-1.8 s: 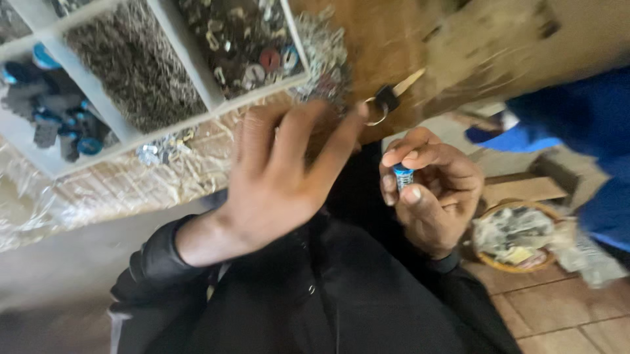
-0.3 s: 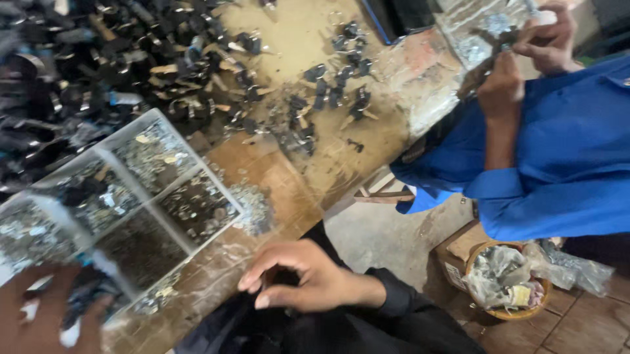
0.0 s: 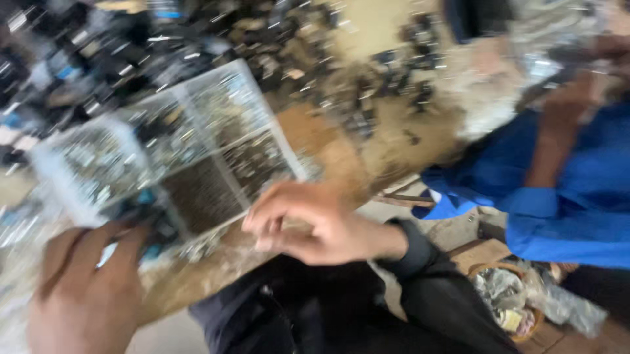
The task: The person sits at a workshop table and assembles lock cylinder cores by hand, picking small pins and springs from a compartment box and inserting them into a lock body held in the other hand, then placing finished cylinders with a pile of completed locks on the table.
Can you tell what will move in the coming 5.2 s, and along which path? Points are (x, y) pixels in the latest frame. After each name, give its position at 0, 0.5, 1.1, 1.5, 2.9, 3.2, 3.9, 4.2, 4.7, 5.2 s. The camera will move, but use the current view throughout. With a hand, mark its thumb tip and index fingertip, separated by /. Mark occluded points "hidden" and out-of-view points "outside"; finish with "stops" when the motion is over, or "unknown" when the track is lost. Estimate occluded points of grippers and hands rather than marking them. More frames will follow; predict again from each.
grey lock core with blue cap: hidden (145, 246) (229, 182) (229, 180) (234, 176) (236, 165) (232, 181) (231, 174) (231, 165) (231, 168)
left hand: (131, 256)/(138, 227) (141, 221)/(140, 213) (202, 202)/(193, 200) (213, 201)/(200, 191) (215, 188)/(195, 186) (208, 196)/(191, 187) (219, 193)/(203, 187) (212, 183)/(196, 176) (200, 186)/(194, 181) (209, 188)/(199, 181)
right hand: (263, 244)/(258, 227) (220, 177)/(203, 165) (235, 179)/(226, 171) (232, 195)/(222, 166) (238, 184)/(232, 162) (240, 178)/(236, 150) (237, 187)/(232, 171) (241, 180)/(229, 162) (237, 179)/(229, 144) (237, 178)/(231, 147)

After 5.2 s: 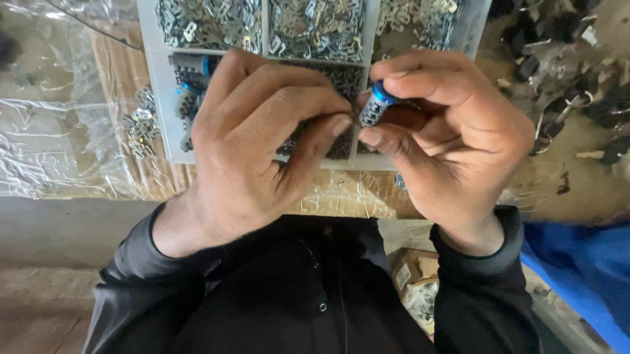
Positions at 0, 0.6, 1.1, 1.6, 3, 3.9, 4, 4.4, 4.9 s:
grey lock core with blue cap: (375, 105) (373, 113) (365, 110) (372, 103) (350, 132) (371, 118) (369, 122) (354, 133) (372, 121)
left hand: (331, 114)/(331, 100) (341, 122)/(340, 110) (348, 119)/(329, 105) (335, 112)/(321, 103) (341, 149)/(330, 135) (354, 135)/(344, 116) (344, 138)/(337, 122) (359, 135)/(338, 114) (343, 136)/(336, 121)
right hand: (372, 123)/(398, 77) (367, 131)/(388, 86) (364, 122)/(385, 82) (366, 123)/(391, 75) (353, 149)/(358, 120) (356, 133)/(383, 93) (362, 137)/(385, 97) (360, 130)/(366, 110) (367, 138)/(391, 97)

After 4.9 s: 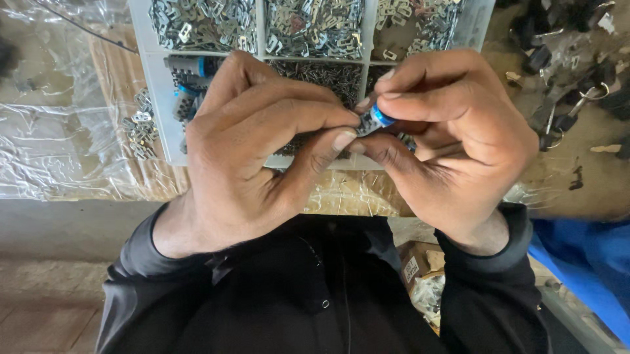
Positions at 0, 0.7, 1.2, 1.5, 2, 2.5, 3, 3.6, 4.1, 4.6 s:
grey lock core with blue cap: (372, 121) (367, 134) (384, 92) (444, 243) (411, 269) (410, 241) (382, 245) (359, 241) (477, 220) (343, 265)
pair of black-headed keys on a ring: hidden hidden hidden hidden hidden hidden (247, 198) (360, 191) (447, 185) (447, 185)
left hand: (342, 137)/(334, 122) (343, 147)/(327, 137) (308, 119)/(320, 106) (304, 186)/(314, 189) outside outside (226, 187)/(259, 163) (223, 261)/(226, 251) (369, 214)/(387, 206) (243, 214)/(260, 203)
right hand: (367, 138)/(391, 96) (357, 140)/(386, 118) (374, 120)/(397, 70) (442, 260)/(461, 240) (404, 275)/(420, 266) (402, 251)/(420, 240) (376, 252)/(393, 243) (360, 253)/(372, 234) (471, 233)/(501, 224) (345, 283)/(352, 253)

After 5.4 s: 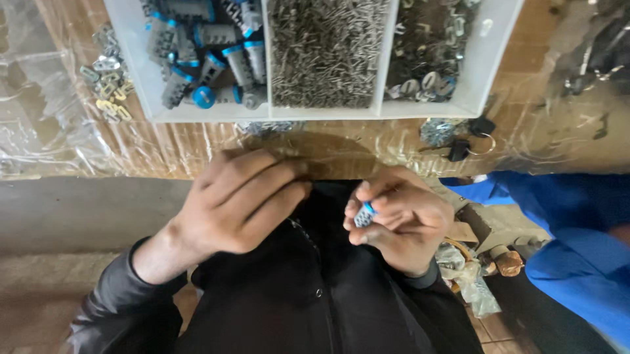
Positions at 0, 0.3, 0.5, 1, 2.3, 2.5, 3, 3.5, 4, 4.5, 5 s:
grey lock core with blue cap: (364, 214) (332, 209) (331, 210) (308, 205) (384, 215) (384, 211) (374, 214) (377, 219) (381, 224) (371, 220) (361, 218)
left hand: (284, 200)/(292, 184) (295, 217)/(294, 217) (310, 210)/(308, 205) (280, 221)/(278, 209) (335, 196)/(348, 201) (372, 224)/(379, 220) (362, 211)/(375, 213) (365, 245)/(379, 233) (385, 229)/(395, 217) (377, 228)/(384, 218) (364, 219)/(368, 207)
right hand: (359, 234)/(376, 204) (330, 229)/(341, 192) (328, 230)/(337, 195) (313, 229)/(313, 195) (373, 237)/(390, 201) (379, 233)/(389, 200) (366, 234)/(384, 201) (376, 257)/(377, 225) (371, 248)/(387, 208) (362, 246)/(379, 206) (358, 236)/(366, 202)

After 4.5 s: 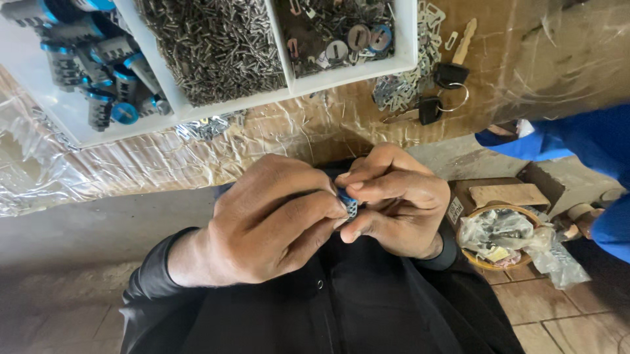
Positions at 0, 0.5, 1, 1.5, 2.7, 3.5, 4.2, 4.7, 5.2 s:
grey lock core with blue cap: (348, 205) (338, 204) (333, 198) (332, 201) (318, 218) (317, 235) (422, 226) (371, 202) (324, 195)
left hand: (341, 214)/(334, 204) (326, 207)/(317, 194) (322, 213)/(313, 194) (323, 205)/(314, 198) (306, 218)/(296, 208) (306, 226)/(297, 219) (371, 148)/(358, 85) (278, 184)/(280, 178) (298, 222)/(297, 211)
right hand: (344, 233)/(354, 188) (338, 224)/(341, 186) (325, 219)/(344, 193) (326, 218)/(342, 193) (328, 243)/(316, 201) (327, 258)/(316, 216) (427, 247)/(435, 198) (368, 230)/(379, 182) (330, 215)/(329, 180)

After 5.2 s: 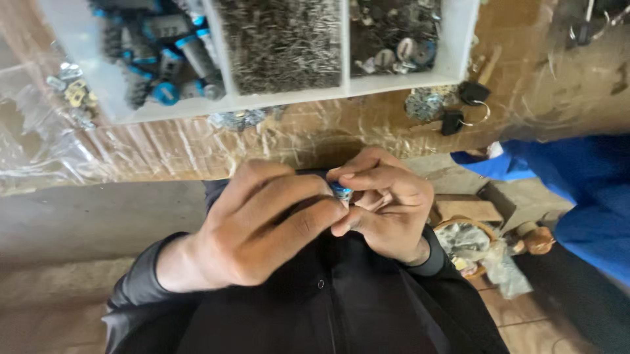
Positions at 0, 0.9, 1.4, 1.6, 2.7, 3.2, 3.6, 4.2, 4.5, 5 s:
grey lock core with blue cap: (342, 195) (290, 229) (324, 196) (332, 191) (338, 190) (353, 187) (310, 198) (294, 220) (321, 203) (324, 208)
left hand: (318, 219)/(326, 208) (214, 168)/(144, 114) (209, 192)/(203, 187) (235, 179)/(234, 177) (292, 178)/(279, 149) (284, 160)/(284, 153) (288, 210)/(286, 205) (208, 159)/(149, 121) (197, 163)/(185, 164) (325, 228)/(335, 217)
right hand: (346, 215)/(348, 180) (300, 247)/(291, 201) (324, 224)/(329, 182) (332, 222)/(341, 168) (334, 216)/(344, 173) (352, 216)/(369, 160) (311, 223)/(317, 181) (300, 247)/(294, 200) (319, 228)/(322, 177) (328, 233)/(327, 198)

